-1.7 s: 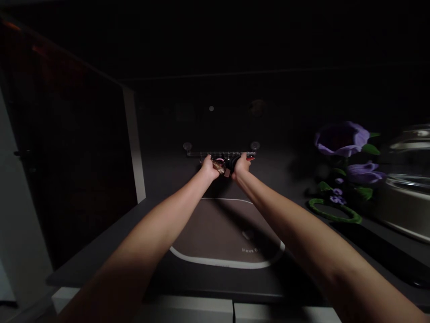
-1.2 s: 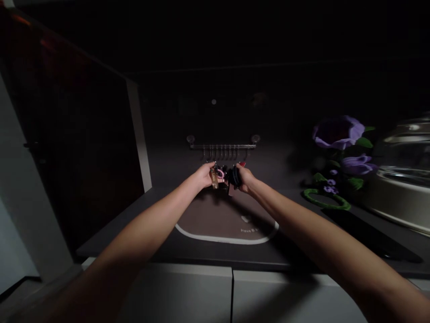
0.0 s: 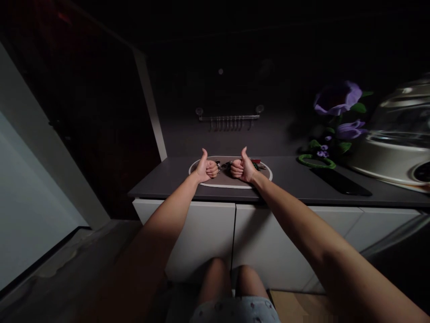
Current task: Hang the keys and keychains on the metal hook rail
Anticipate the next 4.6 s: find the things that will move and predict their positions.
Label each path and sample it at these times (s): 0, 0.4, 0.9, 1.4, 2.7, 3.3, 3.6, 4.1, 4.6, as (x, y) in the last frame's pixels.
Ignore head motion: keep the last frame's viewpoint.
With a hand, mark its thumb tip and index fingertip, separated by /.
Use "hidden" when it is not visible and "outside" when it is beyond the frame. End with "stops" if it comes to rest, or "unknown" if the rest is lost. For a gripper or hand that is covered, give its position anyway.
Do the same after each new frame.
pink loop keychain: hidden hidden (213, 166) (213, 166) (210, 161) (213, 159) (213, 160) (214, 148) hidden
left hand: (204, 148)/(207, 165) (205, 148)/(207, 165) (216, 144)/(214, 149) (209, 162)/(214, 162) (211, 152)/(214, 153) (214, 151)/(215, 152) (214, 150)/(216, 151) (206, 150)/(209, 150) (203, 149)/(206, 151)
right hand: (244, 147)/(242, 165) (242, 148)/(241, 166) (228, 142)/(225, 147) (223, 157)/(219, 156) (216, 160)/(214, 158) (216, 156)/(215, 156) (218, 153)/(217, 154) (218, 137)/(218, 139) unknown

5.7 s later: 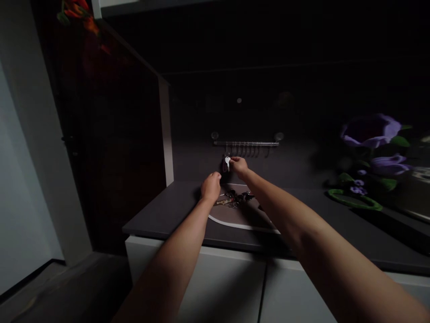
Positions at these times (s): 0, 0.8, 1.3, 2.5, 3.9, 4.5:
tan pendant keychain: (222, 202) hidden hidden (226, 187) (233, 187) (231, 166)
left hand: (218, 176)/(221, 178) (234, 192)/(234, 193) (235, 199)/(234, 199) (228, 180)/(228, 180) (232, 178)/(232, 181) (218, 175)/(221, 180)
right hand: (227, 159)/(227, 159) (241, 181)/(238, 178) (240, 189)/(234, 186) (234, 183)/(231, 183) (238, 178)/(239, 179) (236, 152)/(236, 155)

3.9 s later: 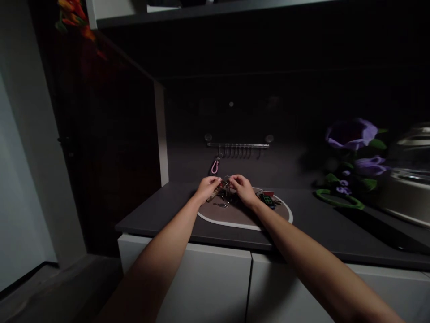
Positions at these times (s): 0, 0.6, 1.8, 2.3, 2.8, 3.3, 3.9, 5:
tan pendant keychain: (223, 187) (223, 166) (221, 163) (222, 164) stops
silver keys on a ring: hidden hidden hidden hidden hidden hidden (217, 194) (220, 184)
left hand: (223, 178)/(223, 181) (210, 175)/(213, 180) (210, 175)/(212, 180) (208, 176)/(211, 180) (210, 177)/(213, 182) (217, 193)/(219, 192) (216, 191)/(216, 192) (217, 181)/(219, 183)
right hand: (228, 178)/(230, 179) (227, 153)/(228, 156) (228, 152)/(227, 152) (228, 155)/(227, 155) (228, 161)/(229, 160) (229, 186)/(227, 183) (226, 191)/(224, 188) (222, 188)/(221, 187)

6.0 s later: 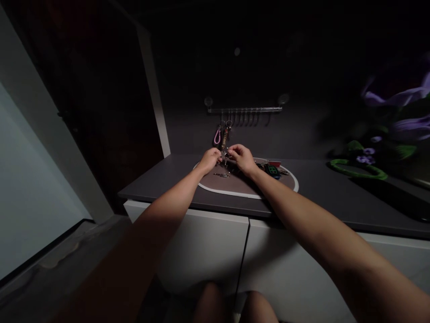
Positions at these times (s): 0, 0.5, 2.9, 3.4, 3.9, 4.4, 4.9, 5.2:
silver keys on a ring: (225, 155) (230, 155) (231, 131) stops
black-headed keys: hidden hidden hidden (228, 164) (228, 164) (227, 163) (228, 158) (228, 154)
left hand: (220, 153)/(221, 156) (222, 155)/(224, 159) (219, 157)/(222, 157) (222, 162)/(225, 156) (224, 161)/(227, 159) (224, 159)/(225, 160) (226, 153)/(228, 155) (226, 150)/(228, 151)

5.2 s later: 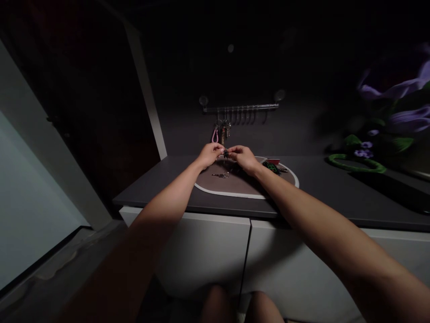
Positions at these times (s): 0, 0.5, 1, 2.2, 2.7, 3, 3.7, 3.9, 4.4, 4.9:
black-headed keys: (226, 153) (227, 153) (230, 154) (232, 127) stops
small key with metal clasp: (220, 175) (220, 175) (220, 175) (220, 175) (220, 175) (220, 175) (220, 175) (220, 175) (225, 171) (224, 166)
left hand: (224, 150)/(225, 150) (226, 149)/(227, 149) (225, 147)/(227, 149) (219, 160)/(221, 161) (219, 159)/(221, 161) (219, 157)/(220, 159) (227, 167)/(227, 164) (225, 174)/(227, 170) (226, 174)/(226, 172) (227, 164)/(225, 163)
right hand: (229, 154)/(226, 152) (227, 150)/(228, 152) (231, 149)/(233, 150) (234, 119)/(234, 121) (235, 122)/(234, 124) (233, 124)/(231, 126) (236, 156)/(234, 156) (236, 165)/(232, 165) stops

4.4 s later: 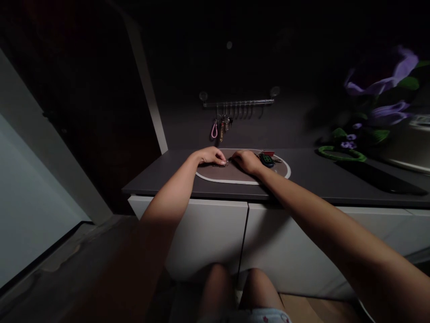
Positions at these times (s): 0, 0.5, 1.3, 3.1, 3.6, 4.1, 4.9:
small key with metal clasp: (225, 162) (224, 157) (229, 153) hidden hidden (237, 122) (237, 122)
left hand: (226, 165)/(226, 163) (227, 156)/(225, 155) (229, 150)/(227, 149) (227, 151)/(226, 152) (226, 151)/(225, 152) (226, 149)/(225, 151) (236, 155)/(236, 156)
right hand: (235, 158)/(231, 159) (234, 158)/(230, 158) (231, 149)/(230, 152) unknown

